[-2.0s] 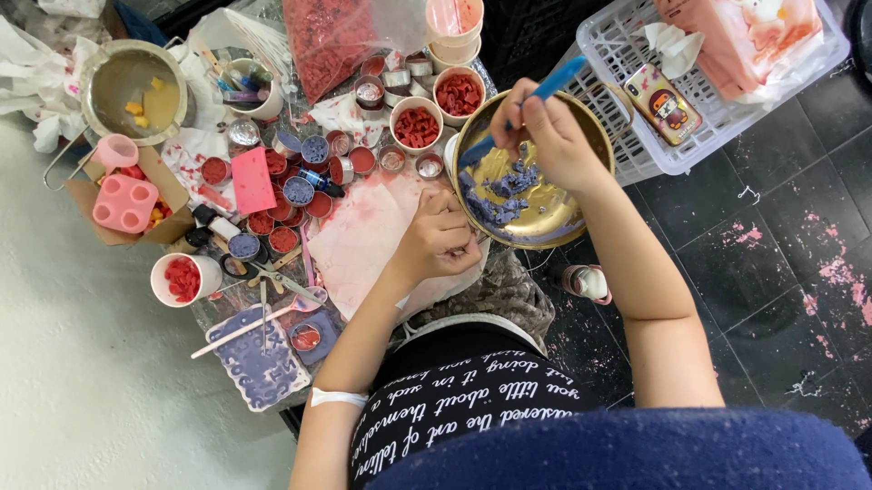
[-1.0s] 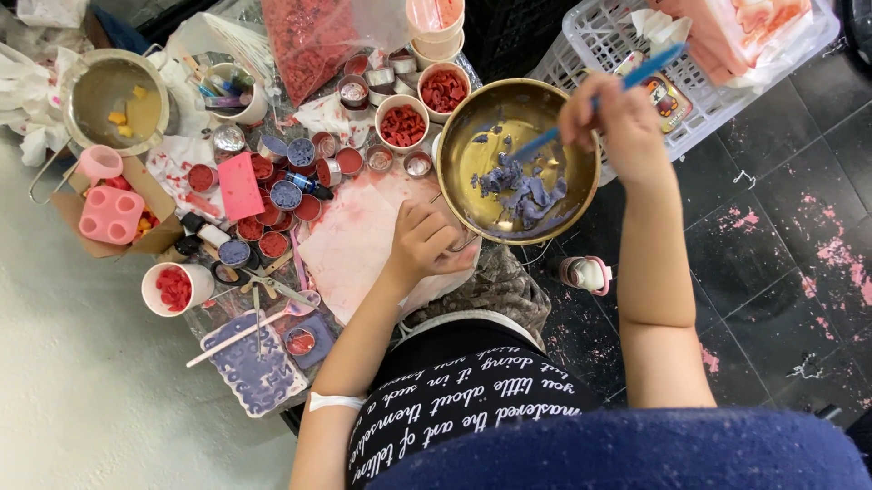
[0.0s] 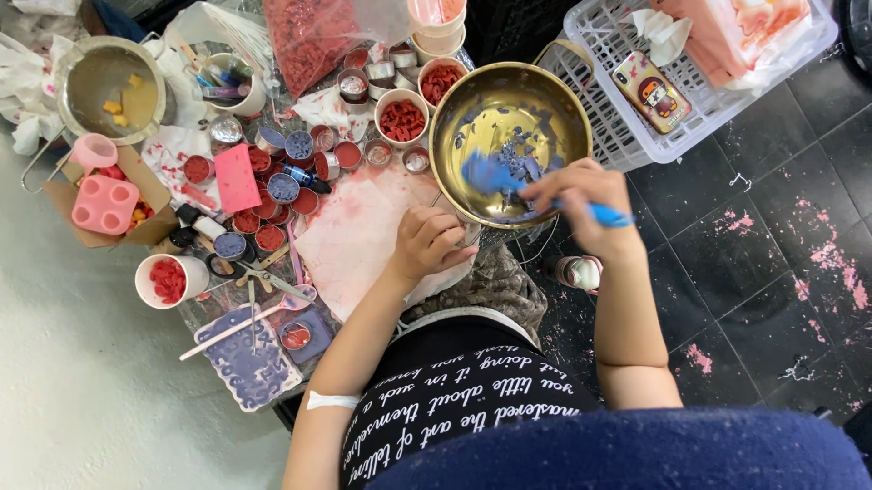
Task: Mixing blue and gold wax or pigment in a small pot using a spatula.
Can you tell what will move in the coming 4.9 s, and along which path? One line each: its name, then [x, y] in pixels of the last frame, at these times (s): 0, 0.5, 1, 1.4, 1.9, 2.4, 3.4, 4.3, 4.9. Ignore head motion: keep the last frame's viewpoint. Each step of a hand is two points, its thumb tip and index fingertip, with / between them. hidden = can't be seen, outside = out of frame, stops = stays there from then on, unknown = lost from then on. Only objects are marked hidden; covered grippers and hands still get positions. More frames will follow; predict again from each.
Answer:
blue silicone spatula: [545, 195] [550, 163] [583, 159] [604, 153] [603, 146] [609, 114] [602, 84] [620, 115] [612, 96]
right hand: [560, 189]/[545, 207] [561, 158]/[553, 178] [609, 132]/[578, 166] [701, 144]/[613, 152] [697, 124]/[625, 139] [609, 103]/[609, 107] [612, 77]/[614, 77] [625, 103]/[628, 96] [613, 78]/[617, 90]

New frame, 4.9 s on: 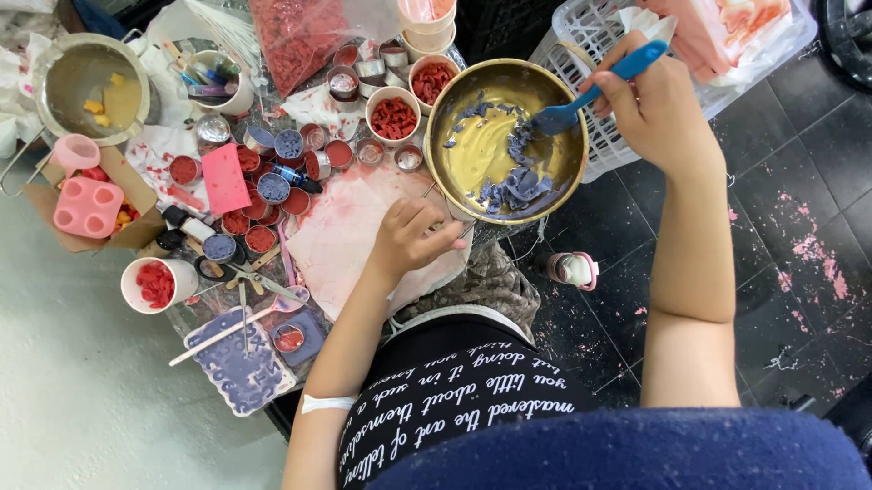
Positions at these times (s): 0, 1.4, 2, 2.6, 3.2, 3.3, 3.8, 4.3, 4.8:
blue silicone spatula: [598, 88] [610, 103] [587, 141] [606, 152] [596, 147] [592, 143] [572, 147] [576, 143] [559, 165]
left hand: [467, 241]/[454, 229] [493, 248]/[478, 240] [494, 249]/[478, 242] [491, 253]/[476, 243] [488, 254]/[471, 248] [488, 254]/[471, 249] [496, 257]/[484, 253] [492, 254]/[476, 249] [477, 249]/[466, 226]
right hand: [599, 71]/[603, 82] [617, 61]/[618, 83] [591, 96]/[588, 127] [597, 138]/[605, 149] [591, 131]/[591, 139] [573, 126]/[591, 139] [551, 120]/[569, 141] [612, 144]/[596, 145] [587, 173]/[576, 186]

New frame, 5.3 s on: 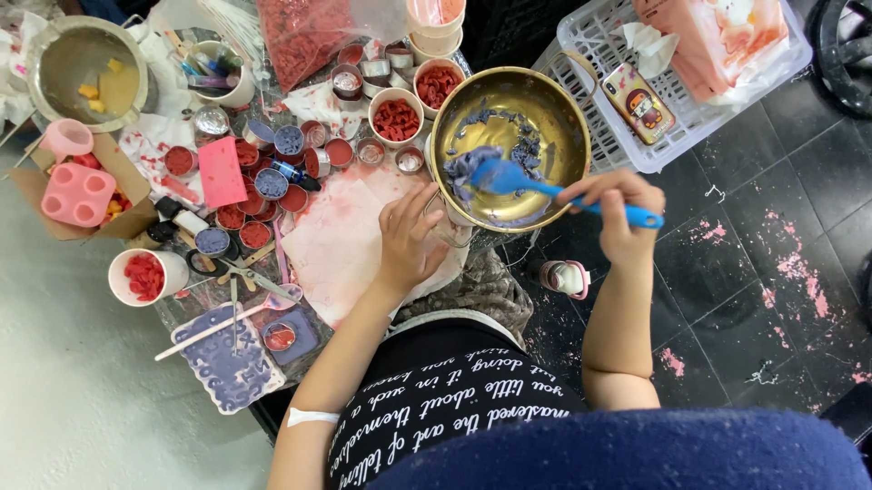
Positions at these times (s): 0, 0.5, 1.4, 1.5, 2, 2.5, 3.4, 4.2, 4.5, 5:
blue silicone spatula: [565, 195] [623, 176] [614, 150] [614, 147] [612, 128] [587, 166] [588, 185] [580, 183] [577, 173] [592, 171]
left hand: [452, 240]/[436, 210] [459, 250]/[450, 224] [508, 271]/[503, 258] [508, 273]/[503, 258] [501, 272]/[497, 263] [482, 252]/[476, 236] [491, 167]/[495, 158] [494, 169]/[490, 165] [493, 186]/[489, 182] [474, 184]/[468, 180]
right hand: [609, 187]/[591, 201] [637, 169]/[667, 172] [623, 149]/[640, 147] [621, 147]/[636, 144] [622, 129]/[635, 129] [641, 170]/[631, 165] [661, 197]/[623, 194] [649, 190]/[612, 188] [656, 189]/[619, 183] [674, 186]/[636, 180]

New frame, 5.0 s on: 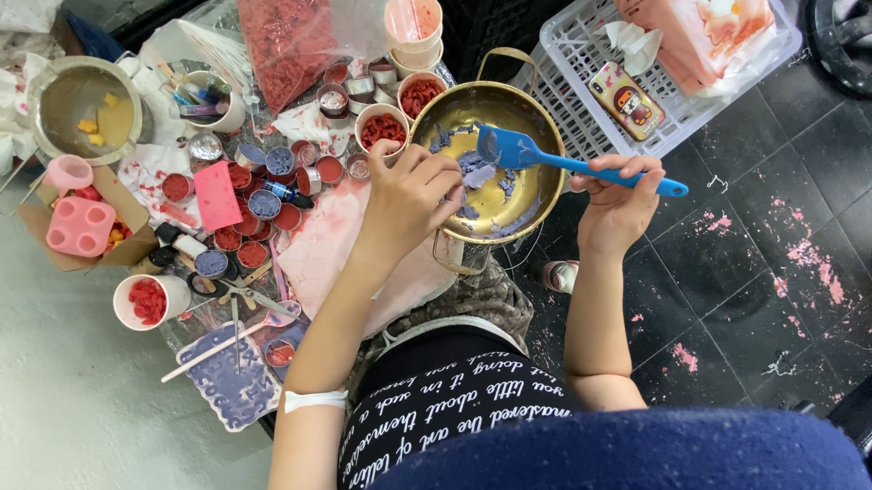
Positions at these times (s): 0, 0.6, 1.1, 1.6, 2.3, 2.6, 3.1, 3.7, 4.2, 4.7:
blue silicone spatula: [582, 166] [586, 172] [566, 177] [569, 180] [568, 184] [562, 193] [561, 180] [574, 183] [567, 186] [574, 179]
left hand: [462, 187]/[456, 183] [468, 193]/[470, 185] [488, 170]/[476, 167] [468, 162]/[459, 163] [488, 178]/[484, 165] [491, 174]/[485, 168] [489, 191]/[480, 191] [478, 179]/[475, 162] [477, 175]/[477, 161] [479, 182]/[474, 174]
right hand: [664, 177]/[626, 173] [671, 180]/[633, 176] [643, 197]/[609, 188] [648, 198]/[613, 188] [639, 196]/[604, 189] [618, 202]/[588, 194] [627, 196]/[597, 189] [654, 188]/[625, 184] [650, 189]/[617, 183] [663, 185]/[628, 180]

